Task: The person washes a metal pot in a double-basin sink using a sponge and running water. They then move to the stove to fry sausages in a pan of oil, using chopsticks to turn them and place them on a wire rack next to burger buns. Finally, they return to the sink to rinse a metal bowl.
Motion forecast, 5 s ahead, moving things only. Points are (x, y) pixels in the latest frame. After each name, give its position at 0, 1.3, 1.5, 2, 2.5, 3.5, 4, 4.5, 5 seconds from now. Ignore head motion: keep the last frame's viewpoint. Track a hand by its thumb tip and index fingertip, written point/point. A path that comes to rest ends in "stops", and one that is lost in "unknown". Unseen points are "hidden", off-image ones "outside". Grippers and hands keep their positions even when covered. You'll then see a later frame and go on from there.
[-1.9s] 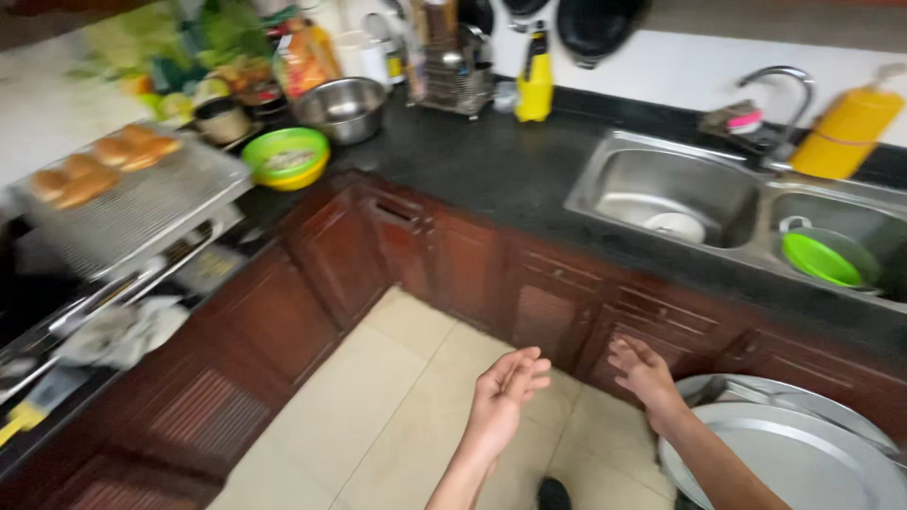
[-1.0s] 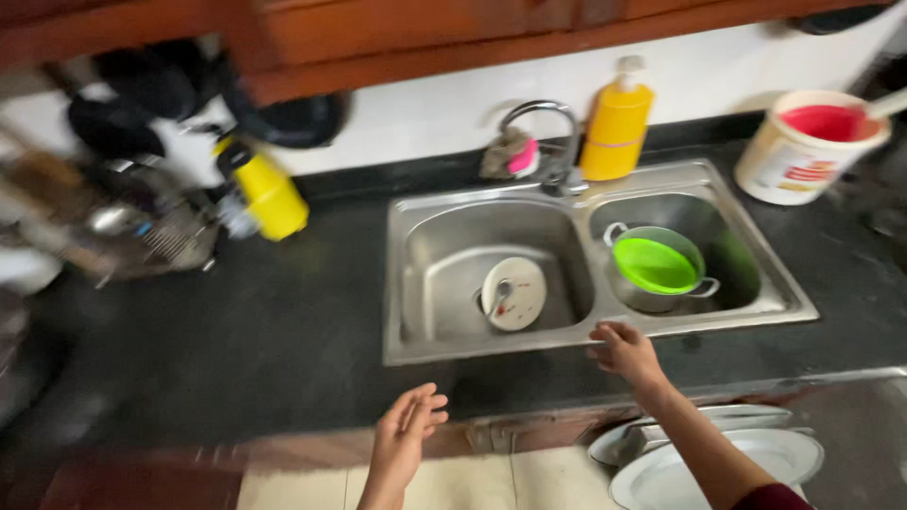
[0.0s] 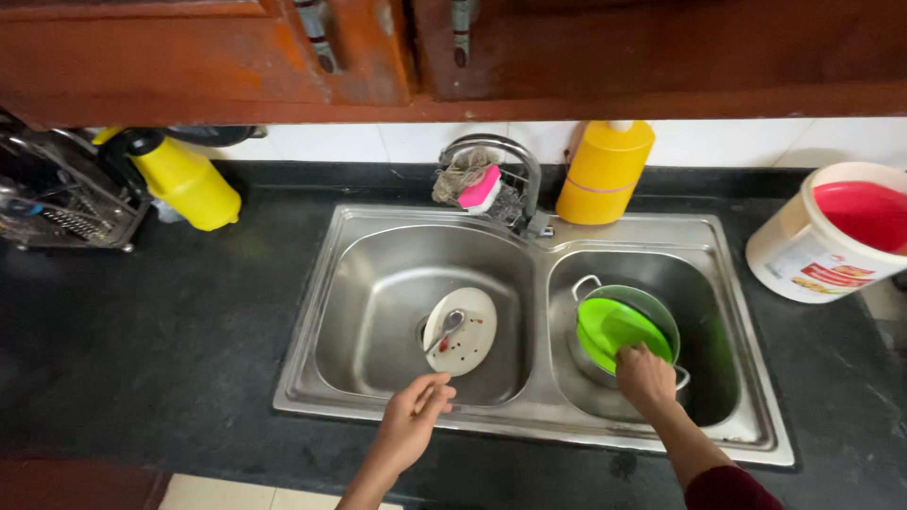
green plastic colander: (621, 333) (280, 235) (269, 214) stops
two-handled metal pot: (628, 334) (628, 334) (628, 334) (624, 334) (617, 313) (397, 266) (438, 247) (446, 247) (425, 265)
chrome swivel faucet: (522, 173) (522, 173) (522, 173) (522, 173) (522, 173) (530, 200) (499, 183) (498, 179) (519, 184)
left hand: (442, 390)/(449, 381) (268, 278)/(277, 276) (274, 273)/(264, 239) (311, 354)/(308, 321) (423, 318)/(431, 300) (354, 293)/(365, 315) (401, 271)/(391, 277) (403, 264)/(403, 274) (382, 291)/(384, 296)
right hand: (617, 353)/(618, 363) (550, 360)/(554, 351) (610, 359)/(602, 362) (585, 349)/(572, 353) (636, 362)/(616, 375) (534, 162)/(531, 165) (458, 141)/(476, 153) (475, 155)/(481, 167) (577, 139)/(577, 130)

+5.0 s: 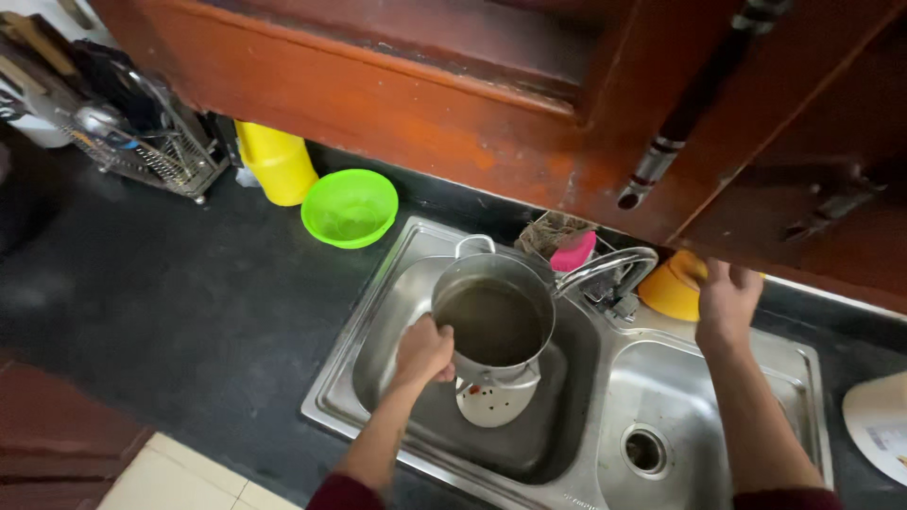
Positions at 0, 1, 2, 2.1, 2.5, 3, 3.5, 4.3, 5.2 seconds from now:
two-handled metal pot: (493, 315) (524, 379) (501, 366) (494, 358) (508, 348) (494, 354) (540, 411) (545, 428) (430, 425)
brown mesh scrubbing sponge: (550, 234) (550, 234) (550, 234) (550, 234) (550, 234) (550, 234) (550, 234) hidden (427, 433)
left hand: (444, 330)/(442, 333) (481, 398)/(471, 409) (465, 369)/(451, 374) (445, 387)/(445, 398) (461, 365)/(434, 334) (446, 384)/(447, 359) (494, 279)/(496, 258) (517, 198)/(520, 203) (431, 461)/(430, 427)
right hand: (710, 243)/(710, 231) (619, 308)/(621, 295) (622, 302)/(618, 309) (629, 315)/(615, 322) (568, 367)/(538, 375) (530, 384)/(543, 369) (581, 476)/(591, 451) (579, 492)/(592, 461) (489, 441)/(507, 396)

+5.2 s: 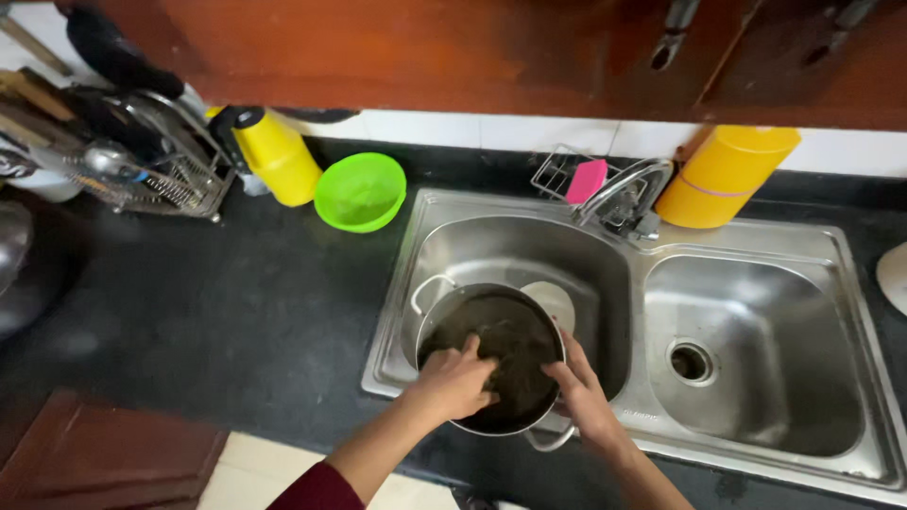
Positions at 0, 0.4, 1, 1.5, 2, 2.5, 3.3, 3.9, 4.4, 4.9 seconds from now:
two-handled metal pot: (492, 358) (491, 368) (500, 363) (500, 354) (508, 343) (486, 350) (498, 344) (498, 341) (515, 340) (494, 317)
left hand: (495, 400)/(486, 372) (513, 353)/(514, 348) (508, 348)/(514, 339) (515, 333)/(517, 329) (477, 374)/(477, 378) (519, 375)/(529, 351) (561, 353)/(552, 383) (503, 399)/(505, 399) (533, 393)/(519, 406) (511, 390)/(512, 389)
right hand: (547, 365)/(553, 325) (546, 373)/(539, 347) (555, 370)/(554, 340) (557, 355)/(551, 335) (563, 339)/(562, 314) (541, 342)/(535, 351) (552, 331)/(546, 309) (556, 337)/(559, 306) (571, 324)/(566, 303) (552, 343)/(553, 323)

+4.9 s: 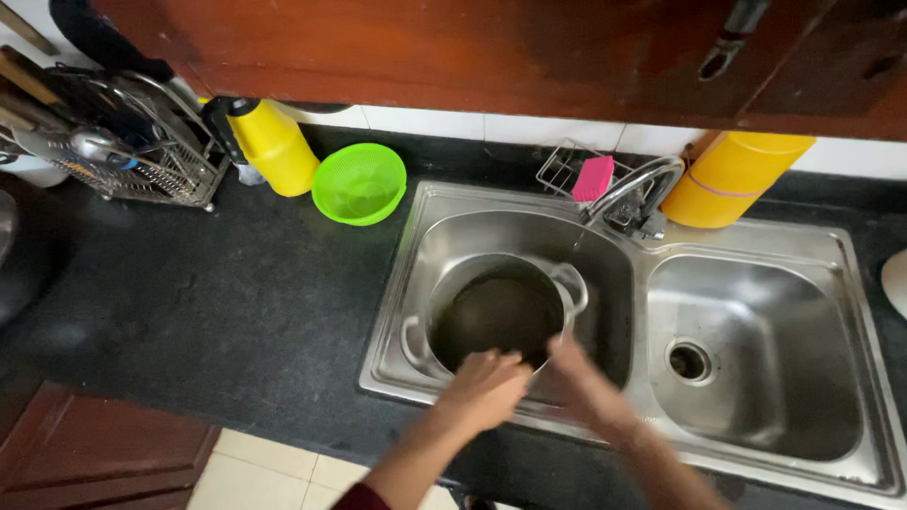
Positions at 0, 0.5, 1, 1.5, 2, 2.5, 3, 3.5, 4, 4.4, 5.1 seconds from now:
two-handled metal pot: (496, 320) (501, 329) (499, 359) (499, 365) (517, 347) (530, 356) (550, 313) (533, 297) (529, 310) (516, 320) (520, 299)
brown mesh scrubbing sponge: hidden hidden hidden hidden hidden hidden (488, 334) (456, 347) (454, 342) (414, 335) hidden
chrome swivel faucet: (649, 178) (649, 178) (649, 178) (649, 178) (649, 178) (649, 178) (649, 178) (649, 178) (649, 178) (649, 178) (633, 188)
left hand: (512, 394)/(513, 393) (513, 417)/(507, 410) (468, 349)/(465, 348) (525, 388)/(559, 372) (538, 402)/(548, 409) (484, 359)/(477, 363) (489, 327)/(487, 320) (449, 329)/(432, 310) (436, 329)/(436, 308) (466, 322)/(442, 315) (472, 300)/(461, 312)
right hand: (556, 350)/(557, 328) (540, 340)/(569, 326) (539, 338)/(543, 320) (552, 334)/(534, 343) (573, 326)/(564, 319) (566, 322)/(569, 320) (574, 309)/(602, 272) (535, 336)/(547, 280) (532, 360)/(521, 314) (562, 301)/(580, 297) (649, 220)/(648, 229)

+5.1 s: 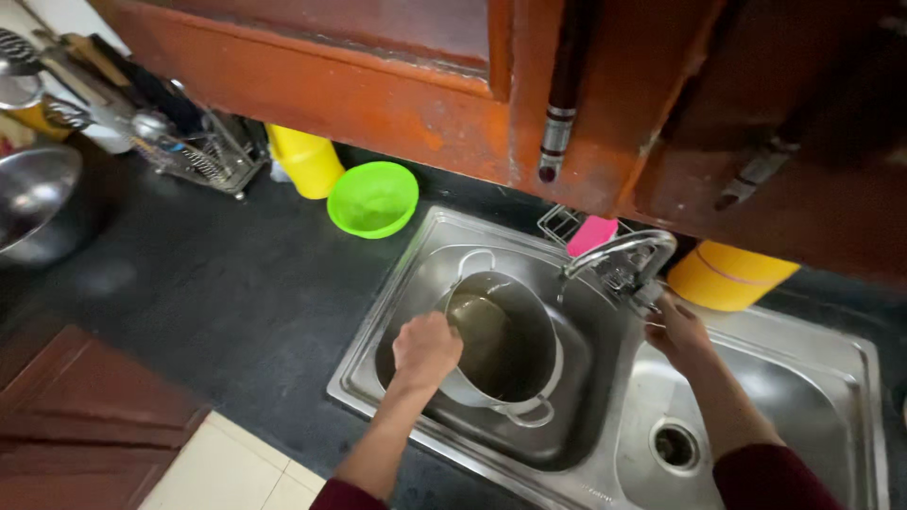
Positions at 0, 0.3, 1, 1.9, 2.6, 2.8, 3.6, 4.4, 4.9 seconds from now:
two-handled metal pot: (496, 340) (492, 323) (491, 328) (484, 314) (485, 336) (486, 334) (488, 335) (491, 336) (475, 335)
left hand: (447, 330)/(436, 340) (452, 315)/(447, 324) (467, 306)/(456, 306) (469, 334)/(433, 288) (451, 322)/(443, 318) (459, 314)/(448, 308) (454, 318)/(449, 322) (453, 329)/(442, 305) (440, 317)/(432, 322)
right hand: (652, 287)/(653, 296) (640, 294)/(647, 283) (515, 343)/(523, 343) (476, 368)/(459, 380) (492, 394)/(491, 404) (512, 365)/(518, 359) (531, 330)/(526, 350) (536, 329)/(533, 342) (518, 317)/(514, 345)

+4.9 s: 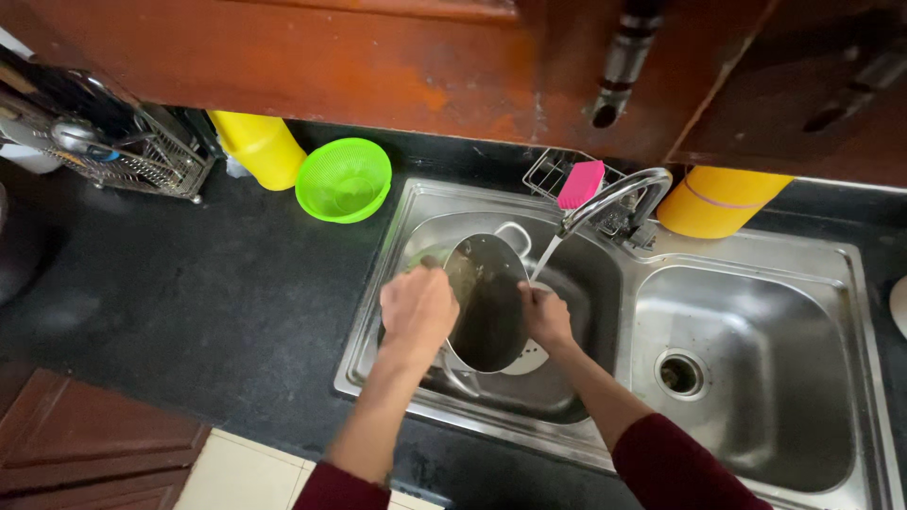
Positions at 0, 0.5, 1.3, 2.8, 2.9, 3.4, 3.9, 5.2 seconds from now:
two-handled metal pot: (480, 305) (494, 303) (519, 285) (496, 314) (490, 322) (463, 342) (464, 344) (422, 343)
left hand: (444, 294)/(436, 300) (479, 301)/(422, 270) (471, 309)/(450, 290) (452, 311)/(447, 321) (447, 313)/(440, 329) (449, 289)/(441, 292) (485, 281)/(469, 278) (454, 329)/(432, 304)
right hand: (519, 279)/(518, 307) (516, 353)/(501, 368) (642, 232)/(648, 227) (556, 343)/(541, 334) (545, 356)/(535, 347) (499, 380)/(497, 387) (490, 372)/(482, 380) (459, 389)/(443, 402)

